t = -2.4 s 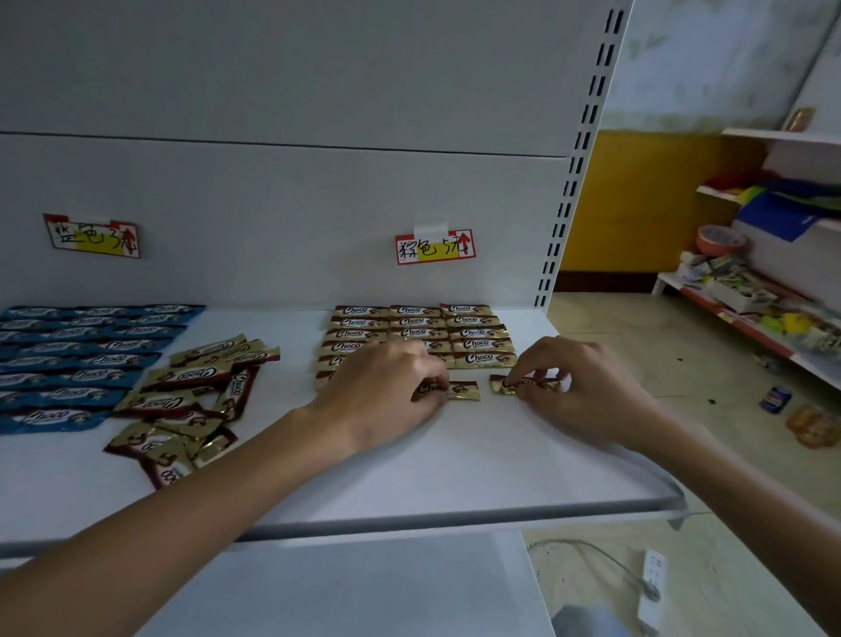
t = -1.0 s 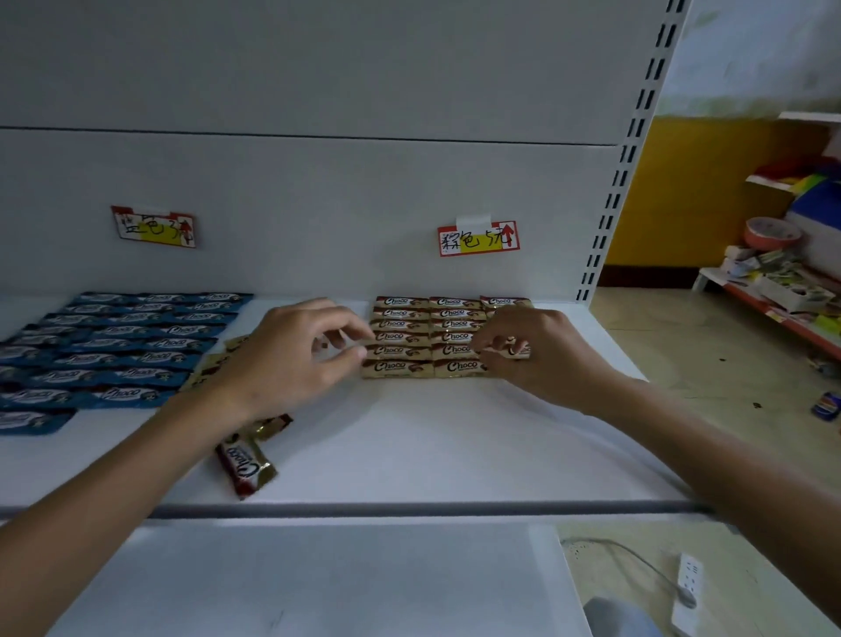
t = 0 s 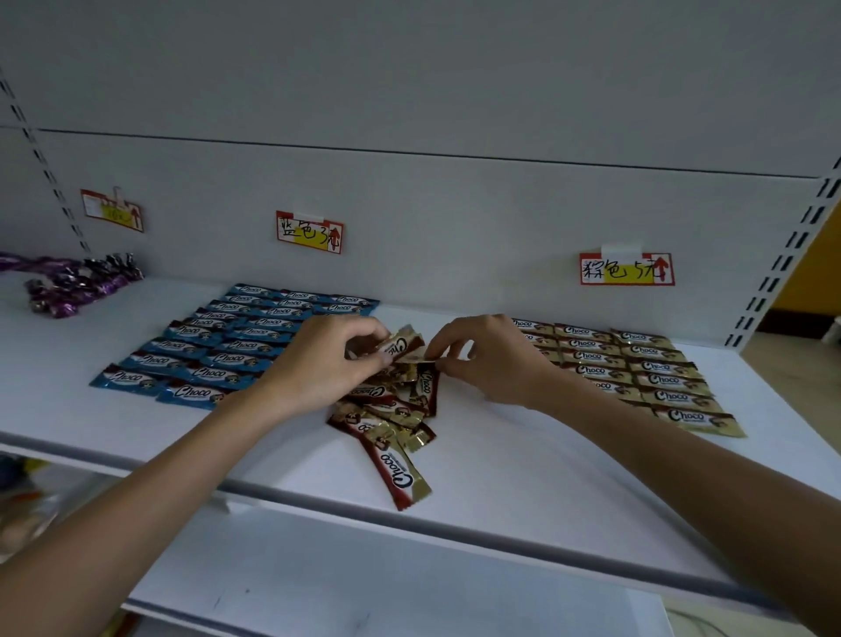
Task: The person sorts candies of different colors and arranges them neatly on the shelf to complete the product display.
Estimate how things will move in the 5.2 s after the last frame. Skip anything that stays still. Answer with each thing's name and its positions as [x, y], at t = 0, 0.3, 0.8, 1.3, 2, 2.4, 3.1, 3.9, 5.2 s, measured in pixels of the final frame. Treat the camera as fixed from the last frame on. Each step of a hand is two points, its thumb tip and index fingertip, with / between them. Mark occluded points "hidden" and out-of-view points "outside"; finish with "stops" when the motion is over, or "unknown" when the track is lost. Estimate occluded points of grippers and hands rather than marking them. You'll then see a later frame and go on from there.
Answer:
gold-brown Choco candy bar: [394, 347] [378, 331] [478, 389] [526, 436] [537, 417] stops
gold-brown Choco candy bar: [420, 360] [425, 357] [553, 392] [613, 457] [608, 428] stops
gold-brown Choco candy bar: hidden hidden hidden hidden hidden hidden hidden [384, 379] [540, 457]
gold-brown Choco candy bar: hidden hidden hidden hidden hidden hidden hidden [399, 342] [733, 544]
left hand: [394, 356]/[399, 348] [393, 334]/[400, 279] [504, 391]/[500, 365] [552, 441]/[543, 423] [541, 419]/[554, 415] [539, 420]/[554, 417] [365, 373]/[382, 348] [386, 381]/[390, 360] [583, 465]/[559, 444]
right hand: [439, 360]/[424, 356] [439, 350]/[425, 347] [576, 385]/[539, 375] [635, 467]/[635, 467] [631, 437]/[622, 434] [631, 431]/[620, 427] [467, 350]/[455, 330] [416, 352]/[405, 335] [701, 526]/[674, 509]

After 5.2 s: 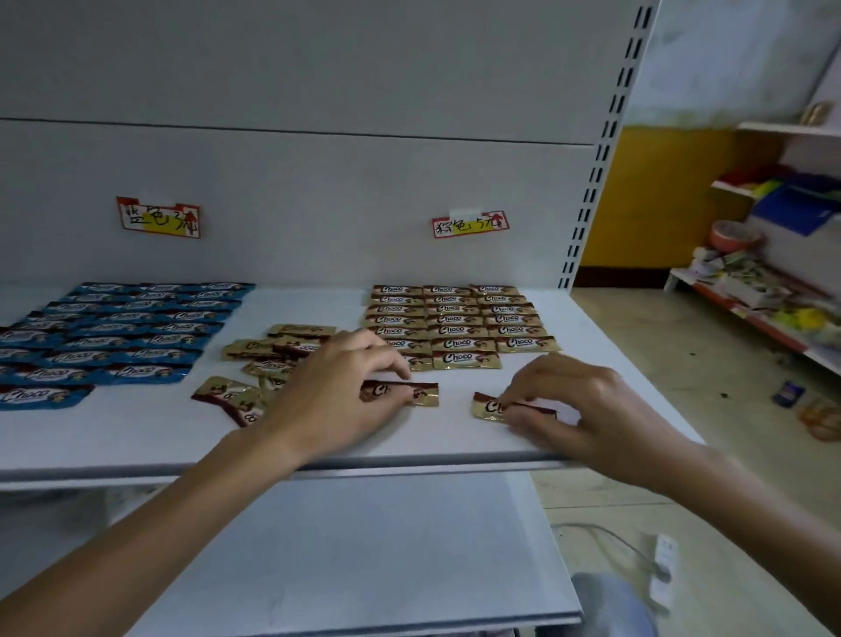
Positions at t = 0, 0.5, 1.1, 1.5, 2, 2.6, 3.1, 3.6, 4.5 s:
gold-brown Choco candy bar: [510, 410] [545, 373] [531, 358] [528, 357] [523, 353] [516, 348] stops
gold-brown Choco candy bar: hidden hidden hidden hidden hidden [254, 342] [257, 306] [382, 326] [494, 383]
gold-brown Choco candy bar: hidden hidden hidden hidden hidden [316, 347] [317, 313] [457, 338] [561, 391]
left hand: [423, 386]/[413, 378] [400, 401]/[407, 399] [393, 400]/[404, 386] [395, 402]/[410, 386] [345, 360]/[363, 346] [280, 348]/[287, 322] [266, 312]/[270, 307] [384, 316]/[391, 321] [491, 363]/[501, 340]
right hand: [508, 412]/[499, 409] [554, 377]/[545, 375] [546, 361]/[531, 359] [545, 360]/[531, 356] [454, 336]/[445, 322] [318, 328]/[303, 321] [335, 306]/[321, 304] [481, 320]/[452, 319] [570, 378]/[552, 382]

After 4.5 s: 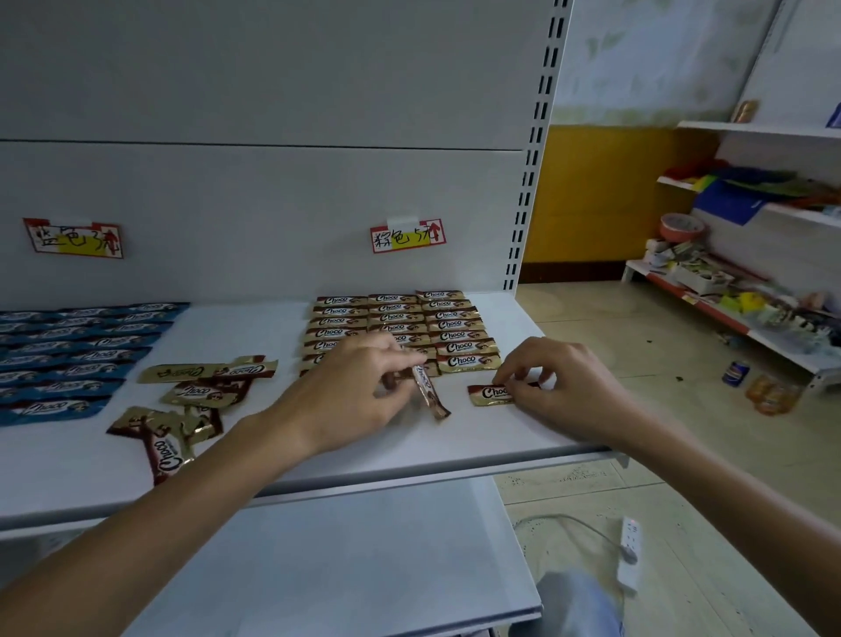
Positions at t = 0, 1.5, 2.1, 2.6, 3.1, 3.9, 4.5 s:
gold-brown Choco candy bar: [428, 391] [410, 385] [375, 388] stops
gold-brown Choco candy bar: [499, 393] [472, 378] [488, 375] stops
gold-brown Choco candy bar: [181, 373] [181, 373] [174, 372] [176, 373] [208, 343] [319, 427] [336, 418]
gold-brown Choco candy bar: [244, 370] [244, 370] [244, 370] [247, 361] [298, 336] [416, 413] [415, 411]
left hand: [423, 371]/[435, 348] [413, 373]/[407, 358] [202, 381]/[211, 354] [191, 374]/[197, 350] [222, 348]/[232, 340] [317, 448]/[328, 428] [332, 431]/[332, 407]
right hand: [506, 380]/[488, 385] [467, 360]/[455, 359] [272, 359]/[263, 346] [264, 360]/[250, 350] [306, 333]/[286, 327] [407, 406]/[387, 400] [405, 408]/[395, 403]

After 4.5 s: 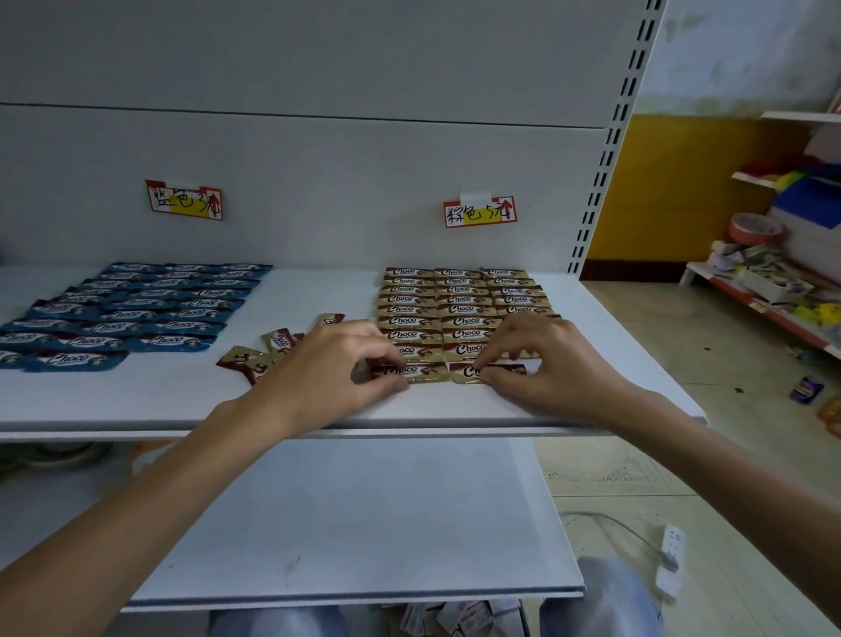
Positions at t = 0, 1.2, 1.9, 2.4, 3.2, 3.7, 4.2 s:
gold-brown Choco candy bar: hidden [261, 341] [293, 321] [365, 320] [415, 387] [413, 388] [421, 392]
gold-brown Choco candy bar: [327, 322] [327, 322] [332, 304] [404, 273] [574, 376] [565, 368] [555, 362]
left hand: [411, 381]/[409, 362] [278, 340]/[290, 309] [277, 307]/[286, 301] [347, 310]/[358, 304] [419, 392]/[419, 384] [414, 394]/[415, 385] [277, 360]/[304, 341]
right hand: [477, 369]/[468, 363] [336, 328]/[317, 308] [334, 317]/[323, 292] [400, 301]/[380, 281] [563, 378]/[544, 377] [552, 368]/[532, 366] [421, 336]/[406, 330]

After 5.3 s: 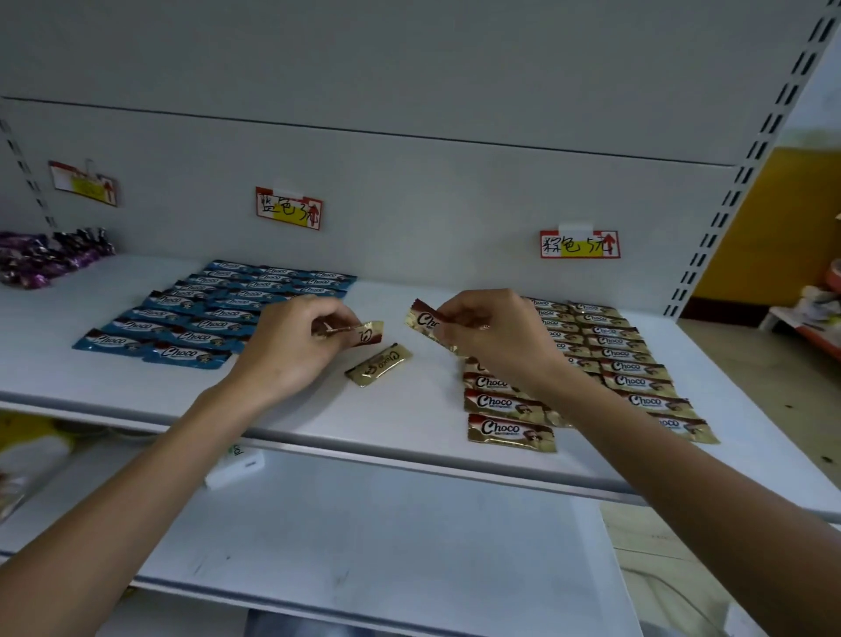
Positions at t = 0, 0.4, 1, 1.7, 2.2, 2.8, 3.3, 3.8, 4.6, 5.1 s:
gold-brown Choco candy bar: [351, 332] [444, 323] [603, 413] [594, 438] [585, 436] [577, 435] stops
gold-brown Choco candy bar: [435, 326] [537, 365] [717, 447] [703, 456] [705, 454] stops
gold-brown Choco candy bar: [378, 364] [378, 364] [378, 364] [378, 364] [378, 364] [378, 364] [395, 366] [464, 369] [559, 457] [539, 479]
left hand: [360, 328]/[365, 320] [448, 316]/[474, 294] [612, 394]/[599, 371] [625, 450]/[604, 443] [621, 448]/[606, 439] [507, 381]/[507, 370] [389, 377]/[392, 339] [448, 341]/[453, 340] [506, 413]/[515, 374] [499, 449]/[478, 439]
right hand: [434, 324]/[427, 319] [526, 365]/[532, 345] [694, 437]/[691, 438] [674, 453]/[664, 435] [683, 455]/[660, 436] [644, 410]/[631, 401] [426, 375]/[407, 344] [468, 355]/[462, 349] [535, 420]/[526, 394] [528, 453]/[511, 437]

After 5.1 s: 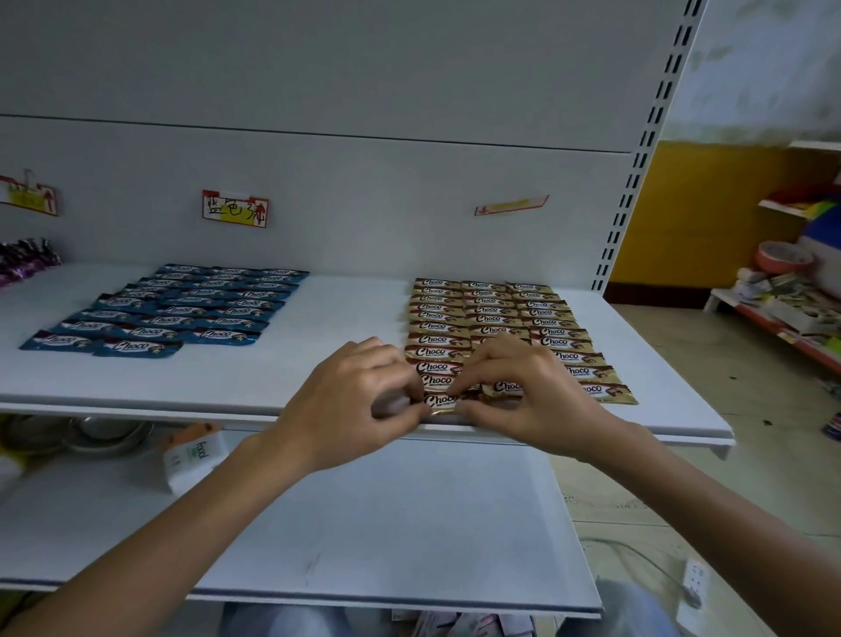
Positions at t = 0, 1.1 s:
gold-brown Choco candy bar: [447, 406] [436, 381]

